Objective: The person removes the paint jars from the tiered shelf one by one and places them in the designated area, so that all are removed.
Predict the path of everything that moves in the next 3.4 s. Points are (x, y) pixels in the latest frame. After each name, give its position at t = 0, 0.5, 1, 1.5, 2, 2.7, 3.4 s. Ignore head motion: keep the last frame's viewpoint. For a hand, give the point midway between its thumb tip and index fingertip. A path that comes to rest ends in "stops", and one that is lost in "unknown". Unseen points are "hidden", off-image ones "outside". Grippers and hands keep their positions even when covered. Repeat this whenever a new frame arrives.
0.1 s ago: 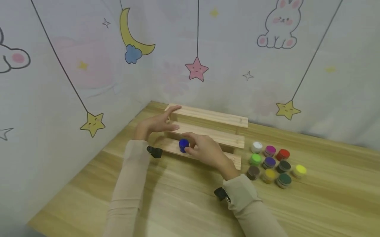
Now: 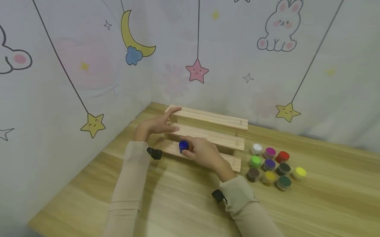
blue paint jar: (184, 146) (187, 148) (201, 150) (220, 148) (246, 154) (290, 168) (301, 184)
right hand: (178, 144) (180, 148) (194, 149) (212, 147) (237, 153) (278, 166) (290, 183)

